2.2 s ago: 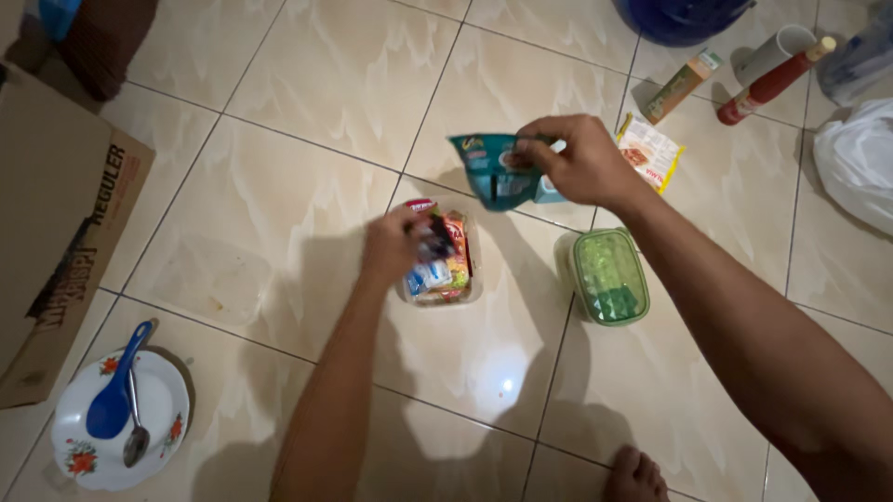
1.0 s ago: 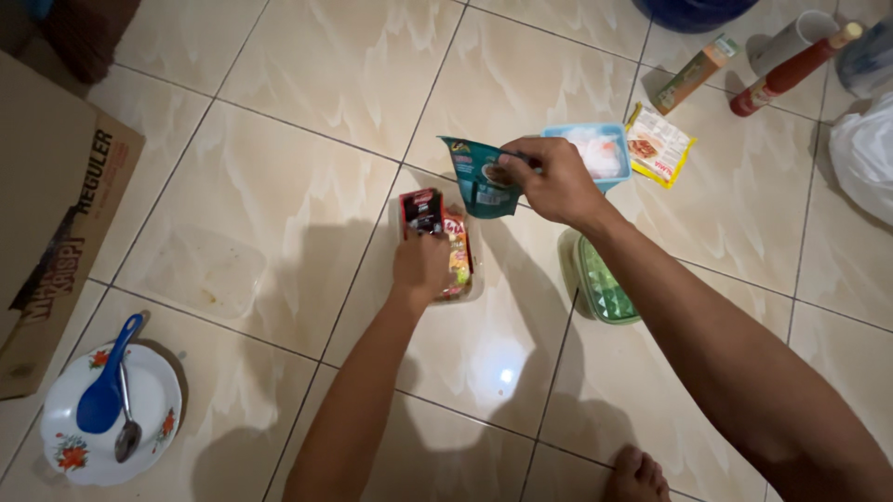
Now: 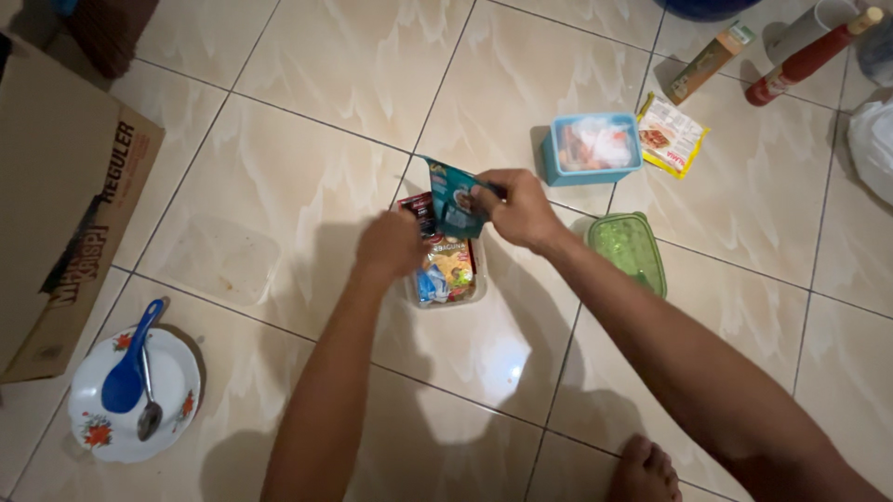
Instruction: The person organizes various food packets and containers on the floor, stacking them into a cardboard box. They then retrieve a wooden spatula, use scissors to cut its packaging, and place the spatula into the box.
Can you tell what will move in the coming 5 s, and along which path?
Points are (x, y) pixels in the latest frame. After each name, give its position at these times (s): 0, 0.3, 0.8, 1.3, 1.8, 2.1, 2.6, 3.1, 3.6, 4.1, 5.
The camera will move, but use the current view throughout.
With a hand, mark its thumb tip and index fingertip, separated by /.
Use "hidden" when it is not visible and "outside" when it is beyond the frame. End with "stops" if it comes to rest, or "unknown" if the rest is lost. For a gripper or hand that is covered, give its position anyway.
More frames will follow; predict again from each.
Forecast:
teal food pouch: (456, 199) (443, 232) (440, 244) (439, 249) (433, 244) (433, 242) (442, 243) (452, 251) (457, 227) (459, 210) (445, 226)
yellow and white food packet: (670, 135) (670, 135) (670, 135) (670, 135) (670, 135) (670, 135) (670, 135) (670, 135) (670, 135) (670, 135) (717, 65)
left hand: (430, 249)/(409, 236) (422, 236)/(406, 224) (420, 224)/(418, 214) (420, 227)/(419, 222) (417, 224)/(413, 216) (415, 222)/(405, 219) (417, 216)/(407, 213) (427, 228)/(414, 229) (441, 226)/(435, 210) (457, 187)/(449, 173) (418, 189)/(407, 180)
right hand: (475, 191)/(469, 194) (460, 229)/(453, 223) (453, 242)/(448, 231) (450, 243)/(451, 239) (449, 242)/(445, 234) (448, 236)/(453, 231) (458, 219)/(462, 223) (469, 221)/(472, 200) (505, 204)/(508, 181) (676, 142)/(680, 154) (741, 91)/(752, 95)

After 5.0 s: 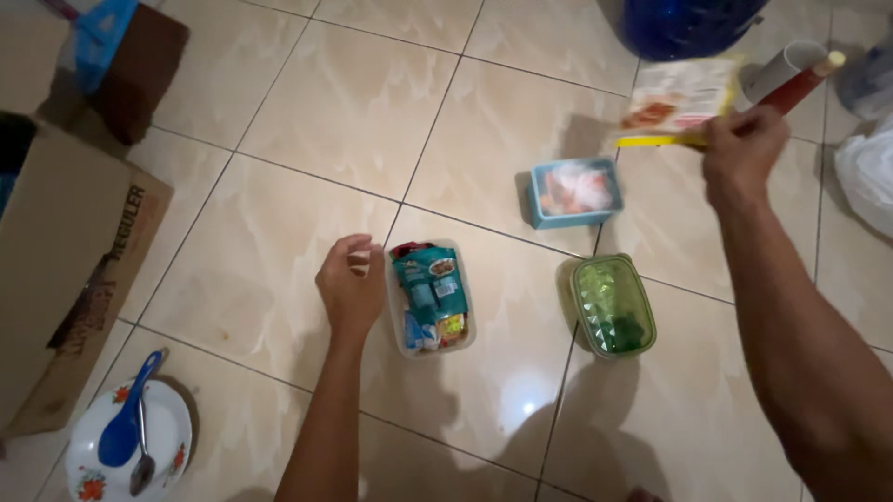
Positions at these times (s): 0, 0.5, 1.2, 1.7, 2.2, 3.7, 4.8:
yellow and white food packet: (677, 103) (422, 276) (407, 290) (400, 335) stops
clear plastic lid: (223, 315) (223, 315) (223, 315) hidden hidden (423, 312) (423, 315)
left hand: (378, 247)/(367, 239) (395, 278)/(390, 271) (408, 302)/(400, 289) (237, 348)/(221, 354) (199, 396)/(192, 409) (439, 363)/(373, 287) (416, 330)/(364, 286)
right hand: (712, 122)/(723, 126) (463, 294)/(473, 269) (436, 323)/(437, 296) (427, 293)/(430, 274) (453, 274)/(461, 262) (427, 288)/(435, 264) (436, 289)/(438, 273)

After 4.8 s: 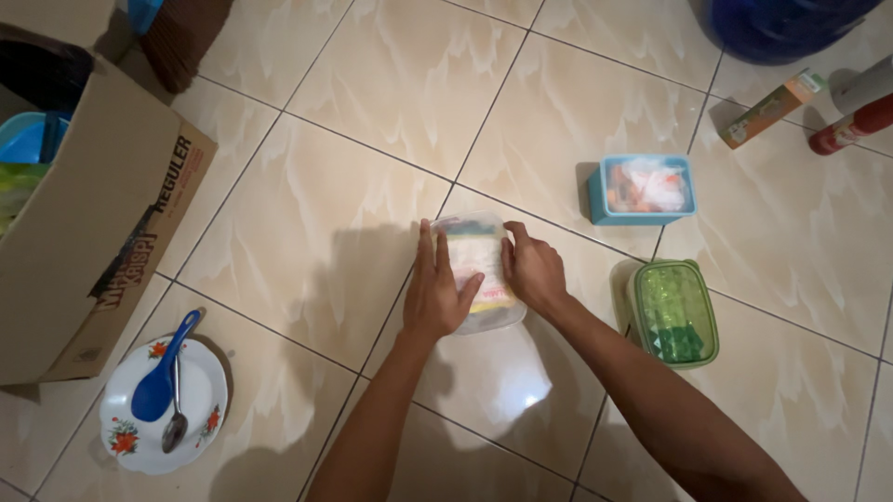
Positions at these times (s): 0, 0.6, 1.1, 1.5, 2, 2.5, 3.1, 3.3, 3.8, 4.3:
yellow and white food packet: (477, 271) (477, 271) (477, 271) (477, 271) (477, 271) (477, 271) (484, 234) (499, 237) (489, 218) (486, 231)
clear plastic container: (477, 275) (477, 275) (477, 275) (477, 275) (477, 275) (477, 275) (481, 240) (498, 241) (504, 219) (476, 293)
clear plastic lid: (476, 271) (475, 270) (472, 271) (470, 275) (473, 276) (473, 270) (474, 234) (489, 235) (493, 215) (486, 231)
light blue food container: (643, 190) (643, 190) (643, 190) (643, 190) (643, 190) (643, 190) (643, 190) (643, 190) (643, 190) (660, 169)
green-lidded food container: (674, 312) (674, 312) (674, 312) (674, 312) (674, 312) (674, 312) (674, 312) (674, 312) (671, 279) (663, 292)
left hand: (481, 277)/(439, 225) (474, 273)/(434, 227) (436, 268)/(424, 254) (435, 272)/(423, 236) (445, 271)/(429, 238) (464, 263)/(431, 225) (493, 245)/(458, 205) (486, 235)/(453, 201) (560, 223)/(542, 195) (452, 235)/(417, 228)
right hand: (504, 242)/(506, 227) (508, 242)/(510, 234) (507, 244)/(509, 237) (506, 246)/(507, 239) (508, 251)/(511, 224) (502, 244)/(501, 209) (524, 231)/(523, 221) (616, 210)/(617, 209) (701, 247)/(698, 251) (690, 184)/(687, 200)

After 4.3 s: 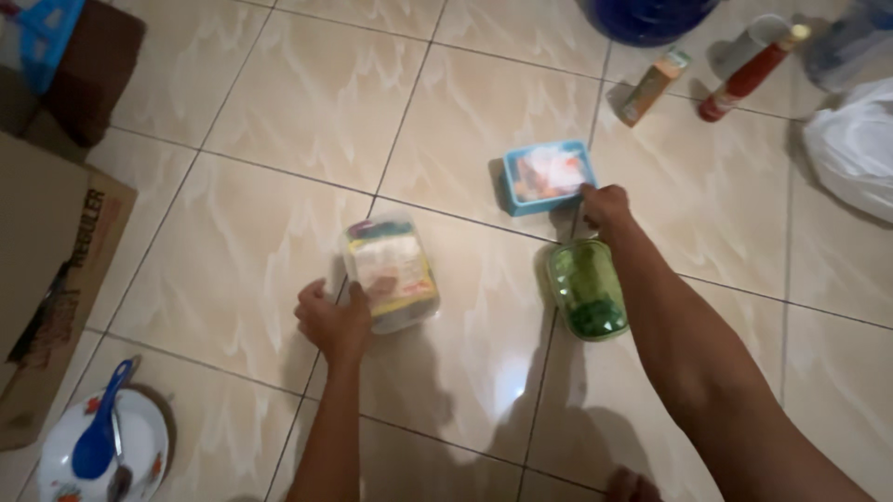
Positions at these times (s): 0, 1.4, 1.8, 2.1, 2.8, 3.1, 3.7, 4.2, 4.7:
clear plastic container: (391, 276) (391, 276) (391, 276) (391, 276) (391, 276) (391, 276) (348, 329) (228, 297) (241, 276)
light blue food container: (548, 177) (375, 283) (369, 282) (369, 282) (369, 282) (369, 282) (326, 328) (202, 279) (185, 266)
green-lidded food container: (587, 289) (587, 289) (571, 283) (508, 234) (362, 275) (375, 260) (303, 265) (144, 232) (71, 221)
left hand: (355, 284)/(321, 284) (322, 274)/(348, 275) (312, 265)/(342, 254) (325, 260)/(352, 257) (319, 280)/(316, 259) (286, 276)/(316, 272) (228, 293)/(285, 294) (104, 311)/(158, 301) (52, 308)/(71, 322)
right hand: (584, 183)/(586, 198) (503, 205)/(511, 196) (584, 285)/(584, 276) (521, 241)/(522, 227) (370, 276)/(386, 271) (424, 212)/(427, 239) (327, 255)/(324, 270) (197, 241)/(208, 257) (205, 228)/(213, 239)

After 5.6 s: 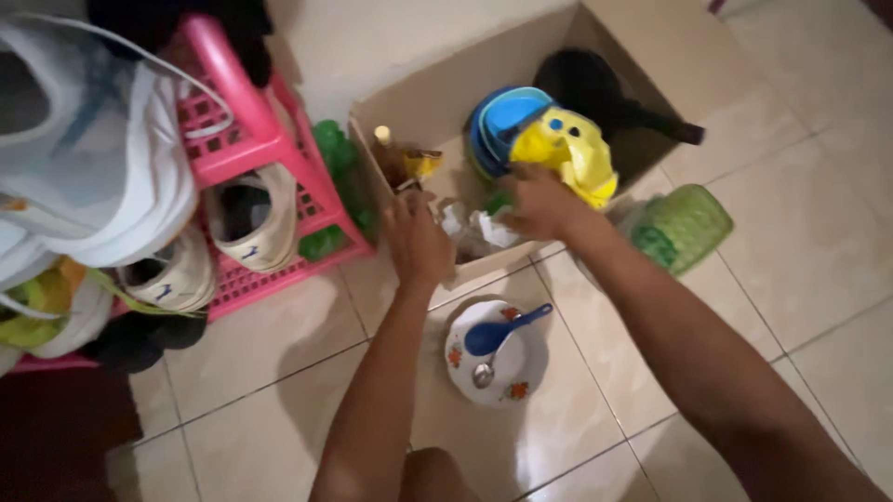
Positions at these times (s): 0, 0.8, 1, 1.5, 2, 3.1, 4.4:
yellow plastic bag: (569, 153) (651, 155) (652, 155) (617, 147) stops
silver foil packet: (434, 208) (434, 208) (434, 208) (434, 208) (426, 198) (481, 158) (460, 166)
yellow tea packet: hidden hidden hidden hidden hidden (461, 155) (443, 176)
crumpled white plastic bag: (481, 230) (481, 230) (481, 230) (497, 240) (508, 232) stops
left hand: (435, 224)/(432, 193) (453, 231)/(409, 184) (454, 238)/(405, 193) (454, 236)/(410, 190) (448, 238)/(409, 193) (450, 241)/(402, 201) (454, 234)/(411, 194)
right hand: (501, 215)/(498, 171) (563, 196)/(562, 186) (554, 196)/(560, 185) (464, 232)/(452, 226) (448, 238)/(436, 227) (485, 170)/(489, 164) (429, 223)/(427, 218)

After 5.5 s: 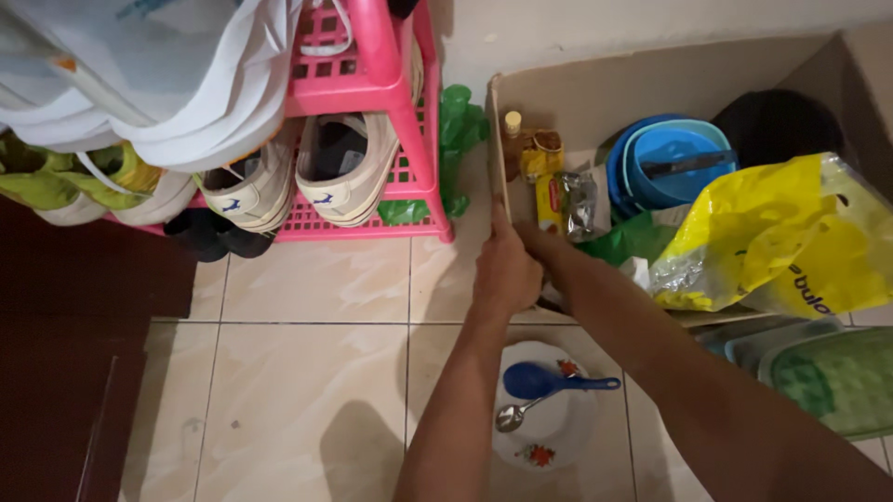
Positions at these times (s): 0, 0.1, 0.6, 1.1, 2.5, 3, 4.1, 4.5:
light blue food container: (739, 350) (739, 350) (739, 350) (739, 350) (739, 350) (758, 387) (870, 431) outside
green-lidded food container: (837, 382) (837, 382) (837, 382) (837, 382) (837, 382) (818, 370) outside outside
silver foil packet: (582, 204) (582, 204) (580, 218) (547, 218) (521, 204) stops
left hand: (525, 260)/(491, 197) (525, 257)/(490, 195) (522, 260)/(493, 203) (523, 269)/(490, 201) (514, 245)/(488, 203) (784, 376)/(710, 336) outside/(852, 425) (666, 343)/(645, 343)
right hand: (502, 222)/(496, 238) (503, 226)/(498, 245) (562, 159)/(563, 168) (558, 206)/(568, 208) outside outside/(848, 354) outside (871, 416)/(853, 418)

